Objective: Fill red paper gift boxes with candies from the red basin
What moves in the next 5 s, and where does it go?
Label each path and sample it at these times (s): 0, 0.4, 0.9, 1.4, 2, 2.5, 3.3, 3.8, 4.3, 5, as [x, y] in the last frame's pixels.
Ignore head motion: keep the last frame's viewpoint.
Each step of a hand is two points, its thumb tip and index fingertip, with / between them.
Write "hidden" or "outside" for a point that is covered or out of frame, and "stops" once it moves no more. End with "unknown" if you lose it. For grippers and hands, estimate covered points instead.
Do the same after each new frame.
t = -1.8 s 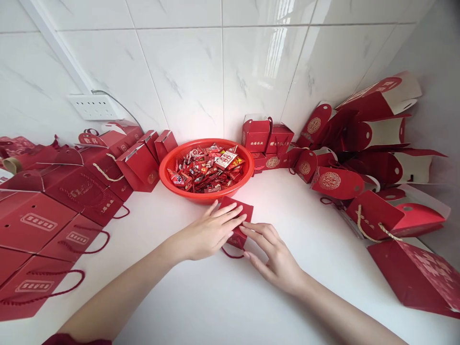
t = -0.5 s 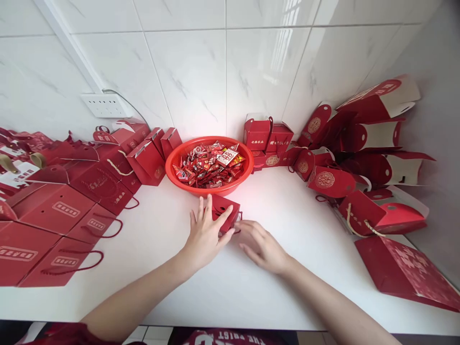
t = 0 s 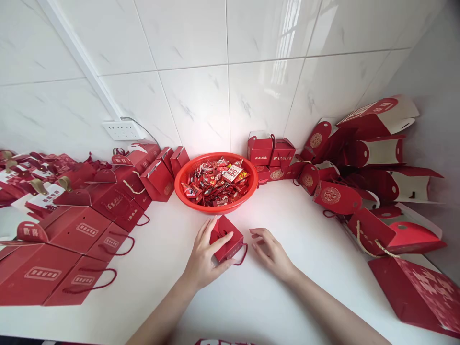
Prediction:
red gift box with cord handle: [226, 240] [207, 236] [169, 225] [92, 113] [132, 133] [116, 133] [127, 150] [114, 135] [116, 139] [120, 144]
red gift box with white-lined flaps: [260, 150] [260, 150] [258, 149] [260, 147] [252, 201] [260, 205] [265, 201] [265, 202] [265, 202] [263, 205]
left hand: [227, 256]/[231, 234] [202, 247]/[205, 223] [160, 243]/[157, 204] [102, 119]/[60, 100] [132, 128]/[118, 127] [116, 125]/[99, 118] [130, 146]/[113, 140] [115, 131]/[96, 123] unknown
right hand: [257, 245]/[251, 233] [258, 245]/[251, 232] [263, 153]/[258, 140] [269, 139]/[262, 138] [268, 200]/[248, 194] [276, 201]/[258, 195] [278, 196]/[262, 189] [276, 197]/[262, 189] [274, 197]/[260, 191] [273, 199]/[258, 193]

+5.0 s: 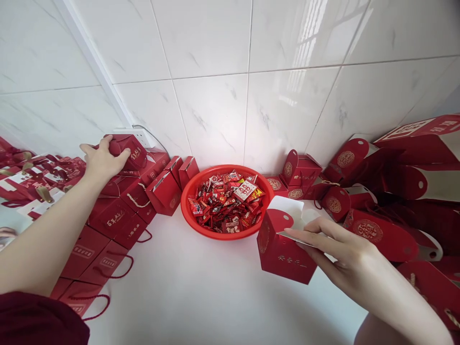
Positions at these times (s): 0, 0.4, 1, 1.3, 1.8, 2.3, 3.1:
red gift box with cord handle: [128, 153] [129, 153] [126, 159] [132, 157] [138, 158] [135, 159] [131, 159]
red gift box with white-lined flaps: [289, 243] [288, 242] [287, 242] [285, 243] [285, 242] [289, 252] [252, 290]
left hand: [133, 149]/[109, 138] [134, 152]/[105, 139] [131, 153]/[113, 145] [138, 155]/[122, 145] [138, 152]/[124, 155] unknown
right hand: [308, 245]/[286, 233] [305, 243]/[285, 233] [304, 243]/[283, 233] [302, 245]/[281, 234] [302, 243]/[281, 232] [308, 252]/[284, 240] [269, 336]/[252, 328]

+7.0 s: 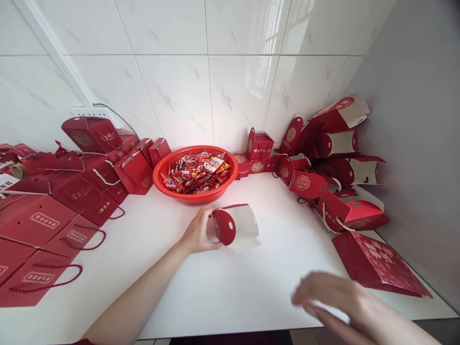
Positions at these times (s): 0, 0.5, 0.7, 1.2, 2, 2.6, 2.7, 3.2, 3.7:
red gift box with white-lined flaps: [231, 225] [228, 217] [232, 213] [233, 219] [233, 224] [238, 223] [238, 221] [234, 217] [230, 215]
left hand: [221, 241]/[217, 209] [220, 237]/[215, 205] [222, 232]/[214, 200] [226, 211]/[226, 215] [220, 220]/[212, 226] [240, 239]/[235, 232] [239, 235]/[236, 222] [233, 238]/[222, 197] [232, 235]/[222, 199]

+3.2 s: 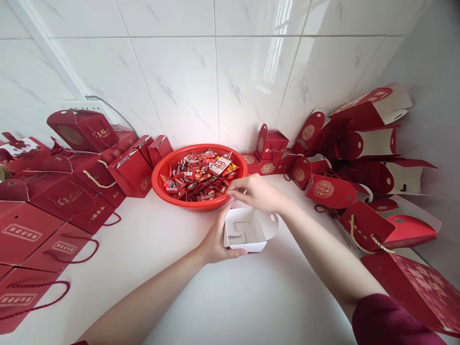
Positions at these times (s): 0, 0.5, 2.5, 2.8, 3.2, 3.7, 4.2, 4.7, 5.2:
right hand: [231, 192]/[229, 197] [216, 194]/[201, 186] [248, 230]/[250, 234] [247, 232]/[246, 234] [248, 230]/[246, 238] [242, 233]/[242, 238] [225, 194]/[218, 204] [222, 199]/[215, 207] [214, 182]/[202, 169]

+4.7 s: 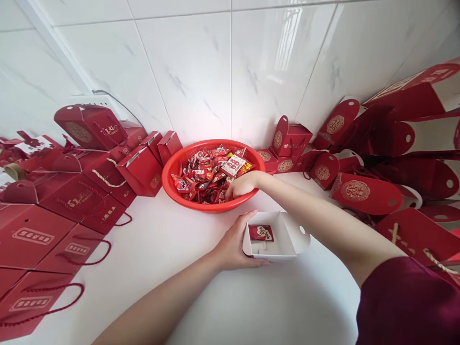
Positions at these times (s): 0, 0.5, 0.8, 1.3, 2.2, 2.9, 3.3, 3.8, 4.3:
red candy with round white label: hidden [215, 174] [210, 168] [211, 174] [211, 170] [256, 194] stops
left hand: [268, 270]/[255, 211] [268, 270]/[255, 210] [269, 270]/[255, 211] [269, 270]/[255, 211] [267, 267]/[254, 211] [252, 192]/[247, 201] [253, 188]/[248, 198] [255, 200]/[253, 203] [248, 202]/[252, 201]
right hand: [237, 199]/[229, 207] [228, 180]/[214, 166] [230, 182]/[212, 172] [231, 178]/[215, 177] [220, 173]/[220, 178] [285, 203]/[279, 208] [260, 202]/[256, 175] [260, 204]/[253, 182] [264, 204]/[253, 181]

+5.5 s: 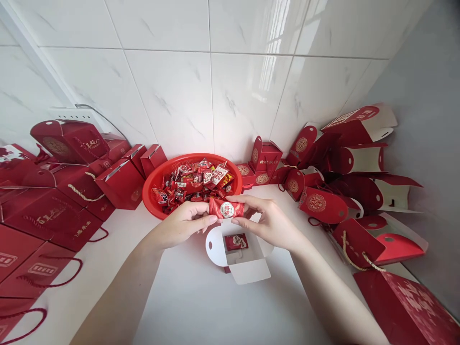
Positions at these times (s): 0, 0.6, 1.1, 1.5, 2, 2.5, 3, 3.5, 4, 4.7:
red gift box with white-lined flaps: [239, 247] [239, 247] [241, 250] [245, 255] [246, 253] [246, 251] [245, 247] [244, 242] stops
red candy with round white label: [226, 209] [251, 210] [233, 228] [247, 260] [242, 261] [240, 257] [239, 253] stops
left hand: [219, 216]/[219, 227] [223, 221]/[224, 216] [236, 271]/[244, 276] [239, 282]/[244, 286] [240, 282]/[244, 288] [241, 277]/[246, 282] [240, 271]/[245, 275] [211, 239]/[226, 234] [181, 195]/[183, 181] [191, 186]/[183, 187]
right hand: [235, 219]/[225, 200] [248, 212]/[246, 210] [240, 227]/[240, 231] [248, 244]/[246, 251] [243, 260]/[249, 271] unknown

